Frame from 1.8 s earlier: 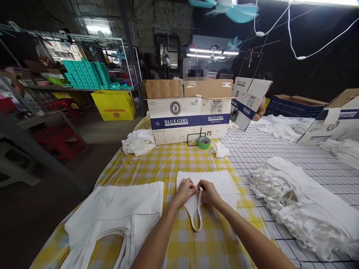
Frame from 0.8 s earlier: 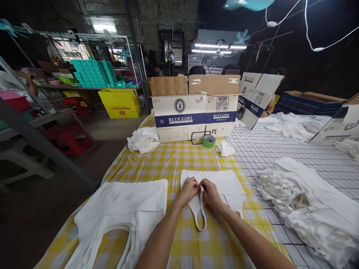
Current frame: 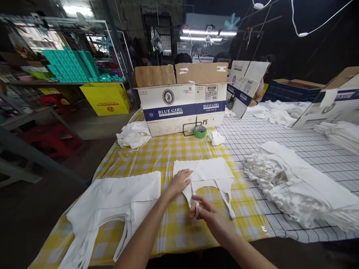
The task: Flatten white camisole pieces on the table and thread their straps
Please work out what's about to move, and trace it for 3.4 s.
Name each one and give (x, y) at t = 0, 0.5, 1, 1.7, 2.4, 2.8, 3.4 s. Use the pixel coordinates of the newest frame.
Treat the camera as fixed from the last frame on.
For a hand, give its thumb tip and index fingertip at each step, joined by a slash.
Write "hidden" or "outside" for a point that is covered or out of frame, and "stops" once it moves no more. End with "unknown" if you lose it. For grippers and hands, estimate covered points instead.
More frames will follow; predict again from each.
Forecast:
white scalloped camisole: (203, 173) (215, 171) (210, 170) (212, 165) (230, 185) hidden outside
left hand: (189, 180)/(193, 172) (186, 184)/(192, 175) (218, 189)/(222, 179) (176, 165)/(173, 166) (170, 160)/(170, 157) (5, 200)/(4, 190) unknown
right hand: (199, 205)/(193, 198) (198, 254)/(192, 231) (231, 212)/(234, 217) (225, 163)/(227, 164) (240, 157)/(232, 150) (205, 171)/(200, 136) (154, 183)/(152, 176)

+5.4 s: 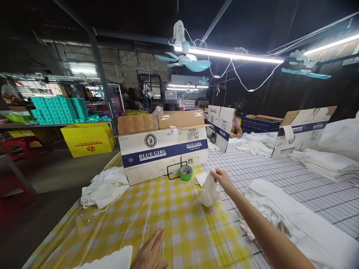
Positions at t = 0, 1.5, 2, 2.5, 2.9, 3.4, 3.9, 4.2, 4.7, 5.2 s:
white scalloped camisole: (209, 191) outside outside outside outside (192, 256) (212, 247) outside outside outside
left hand: (163, 263)/(166, 230) outside outside outside (179, 242)/(179, 234) (171, 264)/(171, 266) (191, 267)/(190, 225) outside/(146, 262) outside (156, 268)/outside

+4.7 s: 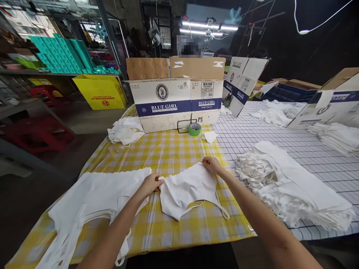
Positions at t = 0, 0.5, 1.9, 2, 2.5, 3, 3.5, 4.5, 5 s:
white scalloped camisole: (188, 190) (188, 189) (194, 206) (194, 206) (195, 205) (195, 205) (193, 205) (195, 205) (203, 178)
left hand: (165, 180)/(162, 182) (167, 179)/(162, 182) (159, 198)/(157, 195) (161, 196)/(158, 191) (162, 196)/(160, 194) (183, 177)/(181, 175) (204, 184)/(202, 180) (171, 189)/(166, 187) (178, 170)/(178, 168)
right hand: (205, 163)/(202, 162) (201, 164)/(201, 164) (234, 194)/(233, 198) (231, 192)/(231, 196) (228, 190)/(227, 191) (219, 179)/(217, 181) (203, 168)/(206, 171) (225, 198)/(230, 202) (235, 170)/(236, 173)

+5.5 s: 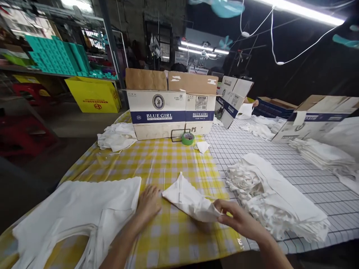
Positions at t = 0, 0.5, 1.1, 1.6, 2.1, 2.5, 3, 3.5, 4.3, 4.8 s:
white scalloped camisole: (191, 200) (195, 204) (196, 208) (187, 217) (176, 219) (163, 208) (172, 193) (177, 199) (172, 199) (172, 198)
left hand: (159, 204)/(163, 192) (195, 223)/(195, 218) (195, 222)/(196, 225) (177, 223)/(181, 223) (171, 220)/(163, 226) (161, 194)/(166, 180) (168, 189)/(170, 187) (174, 202)/(178, 197) (170, 192)/(169, 183) (170, 192)/(166, 184)
right hand: (220, 216)/(223, 219) (228, 223)/(227, 224) (218, 229)/(209, 205) (188, 230)/(183, 222) (173, 206)/(168, 206) (170, 194)/(164, 190) (183, 195)/(181, 193) (184, 193)/(188, 198) (192, 188)/(190, 188) (190, 197)/(181, 200)

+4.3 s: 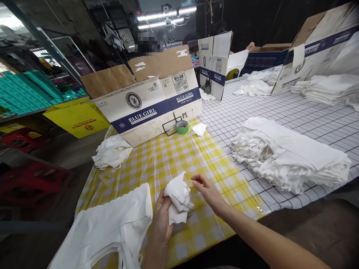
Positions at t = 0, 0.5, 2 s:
white scalloped camisole: (178, 198) (177, 198) (182, 209)
right hand: (194, 181)/(193, 181) (195, 192)/(188, 196) (190, 188)/(186, 179)

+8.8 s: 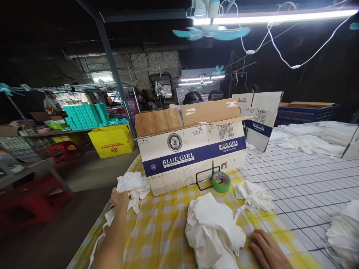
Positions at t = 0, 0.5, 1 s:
bunch of crumpled white fabric pieces: (132, 188) (107, 176) (237, 239)
left hand: (123, 184)/(120, 183) (82, 163)/(89, 155) (226, 232)/(210, 205)
right hand: (255, 248)/(250, 238) (262, 249)/(260, 253) outside

